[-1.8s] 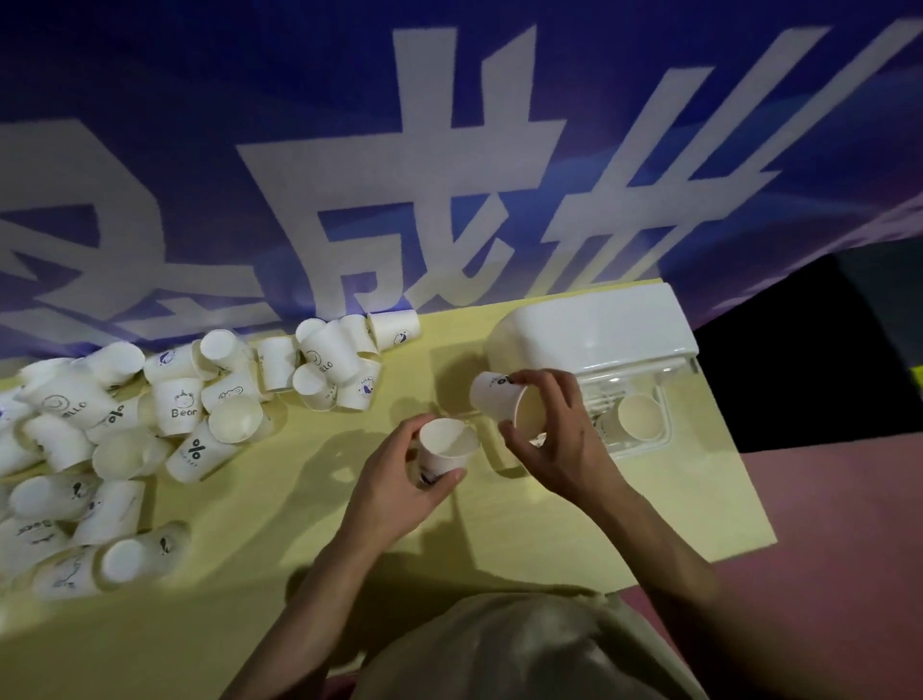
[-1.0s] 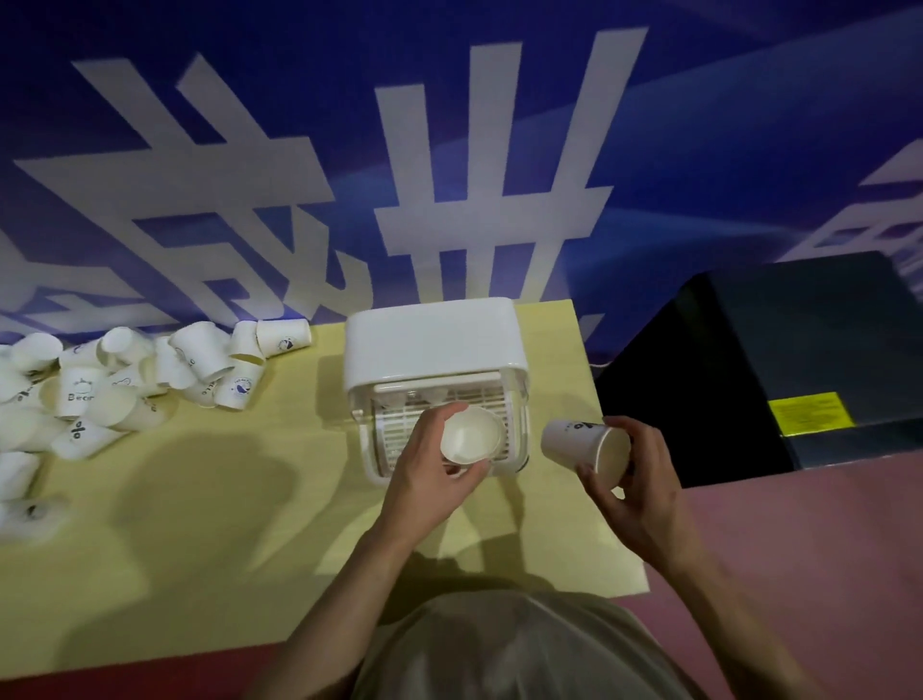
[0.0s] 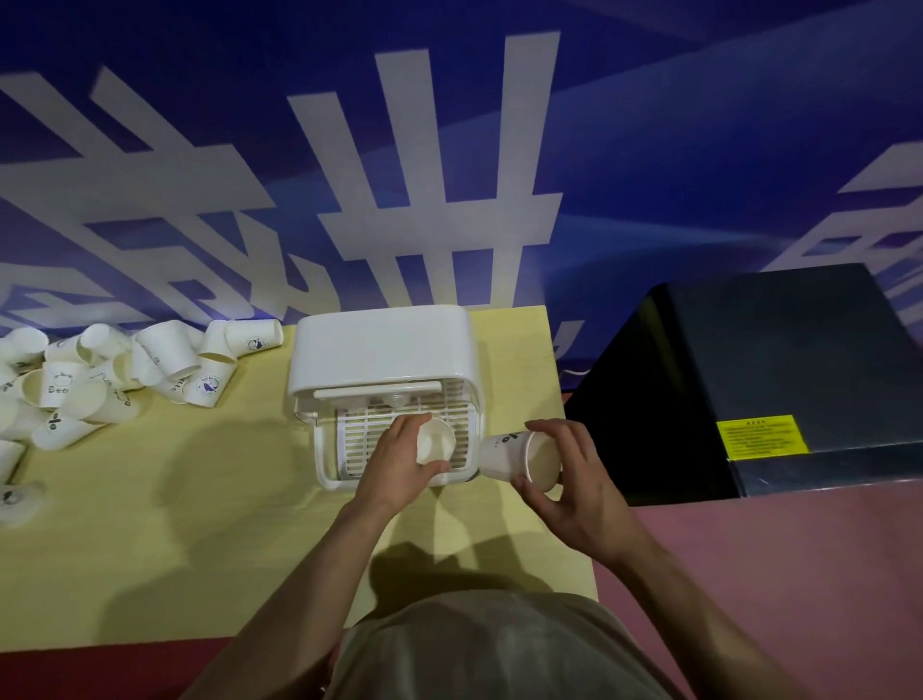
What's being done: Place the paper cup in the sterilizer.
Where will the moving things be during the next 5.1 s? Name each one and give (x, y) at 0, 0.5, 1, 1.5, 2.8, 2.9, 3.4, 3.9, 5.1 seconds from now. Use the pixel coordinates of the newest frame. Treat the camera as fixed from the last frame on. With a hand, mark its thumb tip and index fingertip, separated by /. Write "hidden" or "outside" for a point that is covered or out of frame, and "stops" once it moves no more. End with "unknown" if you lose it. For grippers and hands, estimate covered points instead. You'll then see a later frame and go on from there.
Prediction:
white paper cup with dark print: (433, 443) (408, 449) hidden hidden hidden hidden hidden hidden hidden
white paper cup with percent sign: (519, 458) (440, 446) (430, 444) stops
white paper cup with hello smiley: (167, 349) (167, 349) (167, 349) (167, 349) (167, 349) (169, 349) (147, 361) (100, 401) (159, 435)
white paper cup with blue whale: (208, 381) (208, 381) (208, 381) (208, 381) (208, 381) (208, 381) (208, 381) (202, 385) (236, 439)
left hand: (448, 463)/(428, 415) (421, 483)/(396, 428) (386, 491)/(365, 444) (366, 507)/(349, 460) (147, 356)/(126, 327) (154, 353)/(141, 330) (124, 352)/(117, 352) (87, 401)/(73, 388) (158, 456)/(141, 392)
right hand: (518, 477)/(533, 426) (442, 473)/(444, 419) (417, 474)/(411, 421) (408, 479)/(407, 425) (181, 443)/(196, 409) (187, 435)/(202, 403) (208, 392)/(232, 366) (186, 375)/(219, 358) (209, 449)/(234, 400)

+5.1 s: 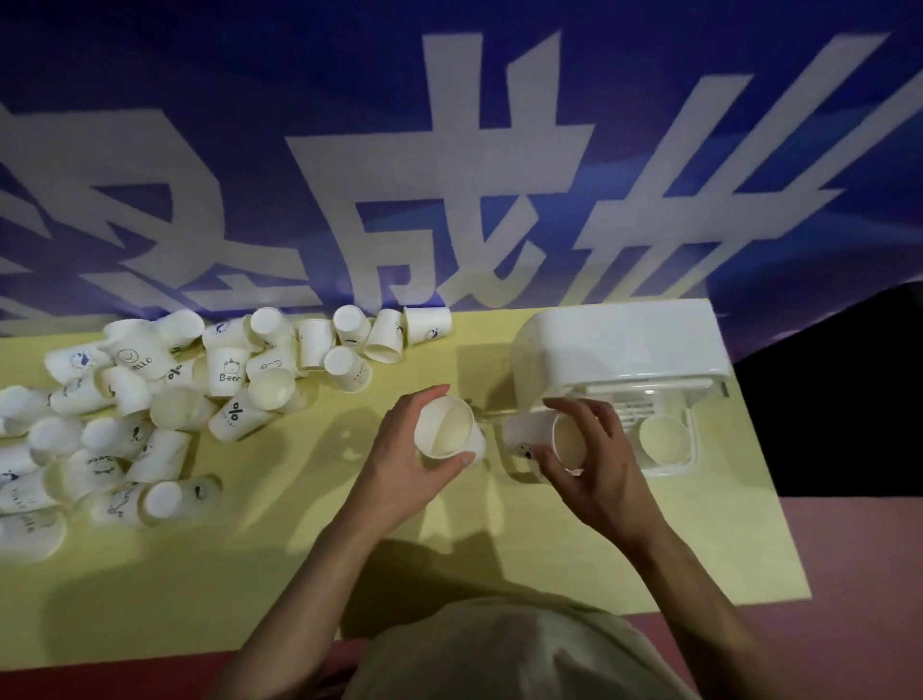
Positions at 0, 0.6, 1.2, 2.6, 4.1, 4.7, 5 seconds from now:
white paper cup with hello smiley: (450, 432) (666, 445) (683, 441) hidden hidden hidden hidden
white paper cup with blue whale: (542, 437) (797, 468) (821, 455) (670, 439) hidden hidden hidden
left hand: (470, 455)/(445, 388) (692, 471)/(674, 408) (719, 475)/(699, 413) (672, 487)/(652, 433) (664, 426)/(650, 418) (671, 448)/(664, 396) (654, 494)/(626, 428)
right hand: (538, 448)/(554, 397) (811, 484)/(815, 442) (836, 470)/(850, 424) (670, 469)/(671, 409) (673, 428)/(670, 388) (690, 446)/(686, 388) (668, 477)/(665, 419)

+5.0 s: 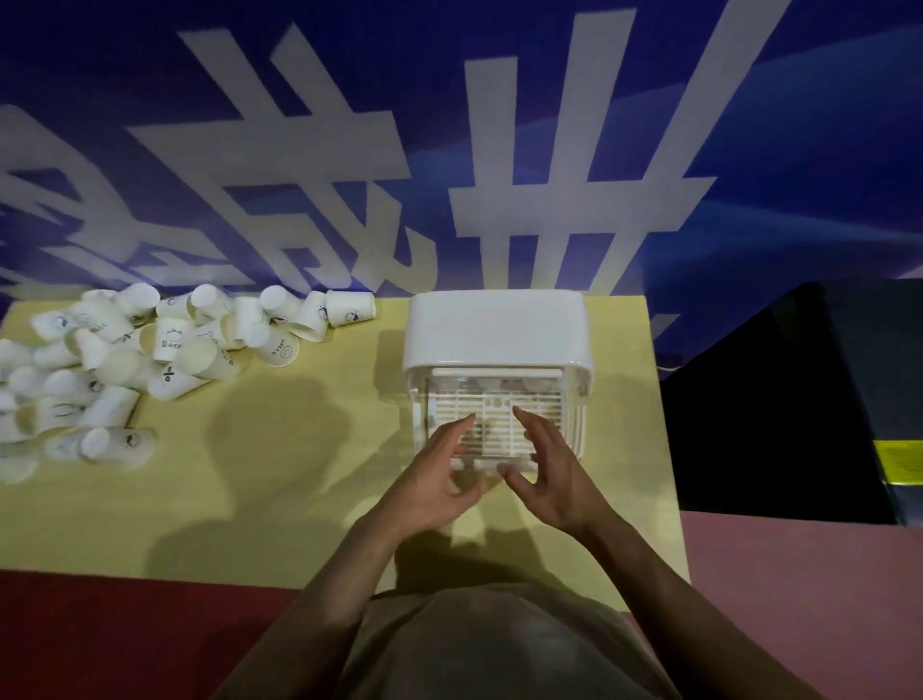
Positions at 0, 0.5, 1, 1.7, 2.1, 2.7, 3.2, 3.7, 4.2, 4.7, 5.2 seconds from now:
white paper cup with blue whale: (117, 446) (117, 446) (103, 446) (133, 433) (170, 442) (182, 421) (160, 416) (277, 428) (416, 429) (449, 430) (453, 435)
white paper cup with cartoon drawing: (205, 359) (205, 359) (205, 359) (205, 359) (199, 363) (226, 377) (262, 416) (362, 459) (488, 465) (514, 458) (510, 437)
left hand: (487, 480)/(474, 413) (289, 505)/(276, 455) (90, 467)/(64, 438) (118, 444)/(101, 427) (152, 460)/(135, 438) (173, 433)/(169, 397) (155, 438)/(141, 386) (276, 455)/(270, 395) (424, 452)/(413, 400) (458, 453)/(447, 406) (459, 461)/(447, 414)
right hand: (501, 465)/(516, 409) (323, 484)/(348, 434) (161, 475)/(183, 429) (189, 407)/(204, 367) (184, 390)/(171, 340) (205, 404)/(202, 362) (237, 437)/(246, 395) (345, 479)/(355, 434) (480, 479)/(499, 433) (510, 468)/(522, 427) (508, 449)/(517, 405)

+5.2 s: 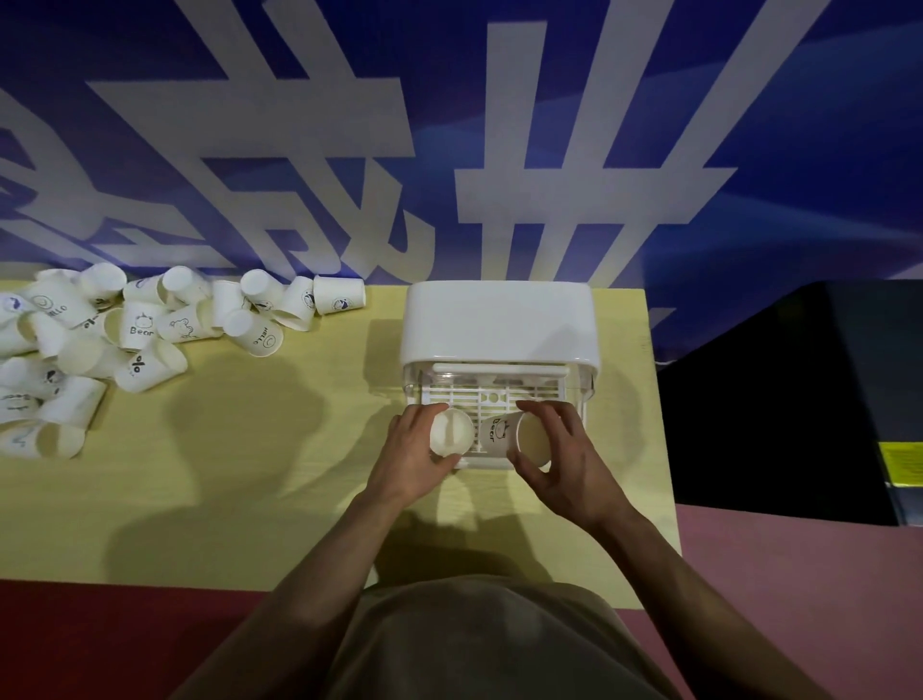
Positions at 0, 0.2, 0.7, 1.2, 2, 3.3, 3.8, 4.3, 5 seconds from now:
white paper cup with blue whale: (451, 432) (447, 430) (427, 429) hidden hidden hidden hidden hidden hidden
white paper cup with cartoon drawing: (515, 436) (498, 429) (449, 428) (441, 427) (449, 430) stops
white paper cup with percent sign: (150, 367) (150, 367) (150, 367) (150, 367) (150, 367) (163, 417) (158, 414) (183, 415) (401, 434)
white paper cup with hello smiley: (254, 332) (254, 332) (254, 332) (254, 332) (254, 332) (249, 336) (282, 394) (289, 405) (491, 464)
left hand: (458, 459)/(446, 409) (454, 459)/(440, 405) (430, 466)/(414, 421) (381, 491)/(368, 450) (184, 454)/(166, 416) (164, 436)/(155, 394) (156, 435)/(157, 387) (195, 443)/(180, 392) (424, 460)/(395, 401)
right hand: (514, 449)/(523, 403) (498, 445)/(508, 399) (451, 445)/(458, 393) (425, 455)/(433, 408) (278, 453)/(286, 405) (231, 342)/(239, 321) (255, 402)/(275, 374) (263, 427)/(288, 395) (490, 488)/(505, 427)

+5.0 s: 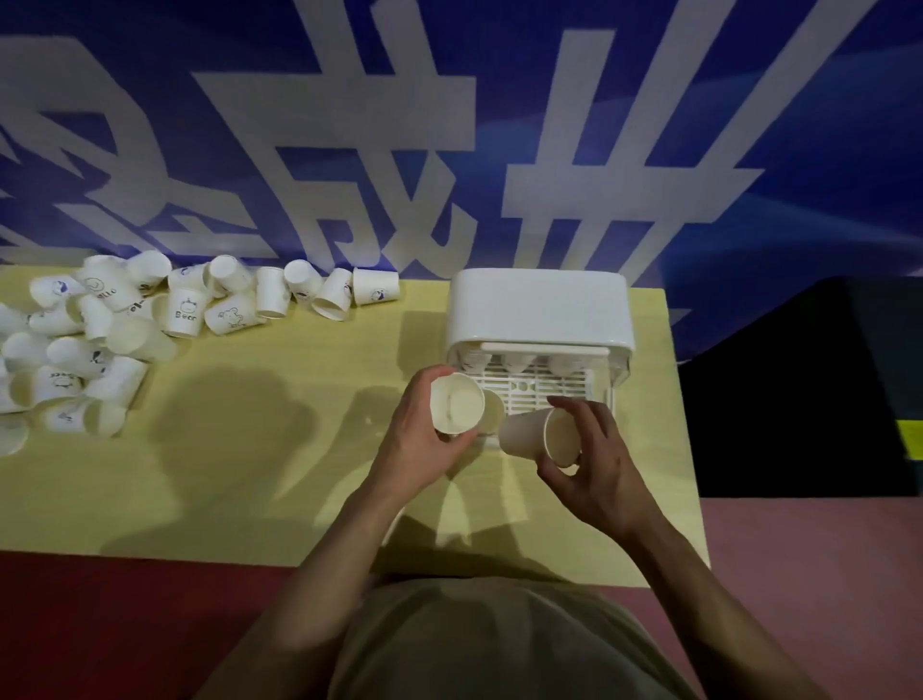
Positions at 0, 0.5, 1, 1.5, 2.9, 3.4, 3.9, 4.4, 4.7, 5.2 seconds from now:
white paper cup with percent sign: (457, 404) (485, 408) (486, 409) (472, 409) hidden hidden hidden hidden hidden hidden
white paper cup with hello smiley: (539, 436) (576, 422) (546, 412) (495, 406) (478, 406) stops
white paper cup with animal drawing: hidden hidden hidden hidden (80, 418) (85, 413) (106, 424) (125, 428) (104, 425) (58, 421)
white paper cup with hello smiley: (138, 339) (138, 339) (138, 339) (138, 339) (138, 339) (138, 339) (145, 338) (158, 342) (161, 347) (154, 351)
white paper cup with blue whale: (117, 381) (117, 381) (117, 381) (117, 381) (117, 381) (117, 381) (117, 381) (164, 394) (166, 399) (171, 398)
left hand: (477, 430)/(452, 374) (504, 436)/(476, 380) (497, 433)/(479, 384) (458, 446)/(439, 400) (91, 418)/(61, 395) (74, 414)/(67, 401) (96, 423)/(85, 412) (91, 423)/(97, 406) (109, 430)/(93, 402) (75, 427)/(39, 396)
right hand: (541, 456)/(555, 399) (576, 442)/(594, 388) (541, 429)/(560, 379) (488, 430)/(493, 374) (189, 400)/(210, 364) (138, 367)/(145, 335) (155, 365)/(152, 347) (157, 362)/(166, 353) (156, 378)/(163, 351) (153, 372)/(140, 336)

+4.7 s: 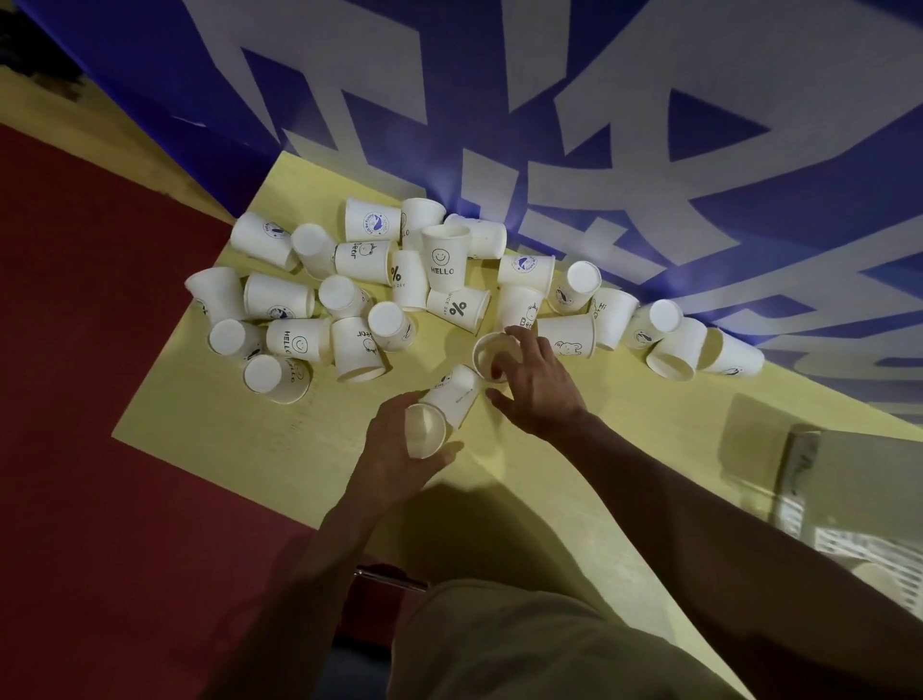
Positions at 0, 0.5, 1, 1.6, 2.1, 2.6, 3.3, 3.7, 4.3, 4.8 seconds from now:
white paper cup with animal drawing: (424, 430) (409, 431) (547, 432) outside outside (913, 619) (922, 626) hidden hidden hidden
white paper cup with hello smiley: (498, 357) (495, 363) (677, 457) outside outside outside outside (874, 593) stops
white paper cup with blue whale: (453, 395) (461, 399) (457, 394) (454, 389) (454, 389) (454, 389) (454, 389) (454, 389) (454, 389) (495, 409)
left hand: (455, 457)/(419, 401) (445, 457)/(403, 399) (560, 464)/(547, 391) outside outside (916, 650)/(908, 580) (914, 671)/(897, 594) (874, 681)/(867, 618) (654, 577)/(633, 528) (541, 460)/(499, 400)
right hand: (491, 396)/(503, 366) (492, 390)/(485, 340) (667, 487)/(705, 436) outside outside outside outside (876, 635)/(888, 577) (801, 619)/(814, 570) (625, 495)/(646, 454)

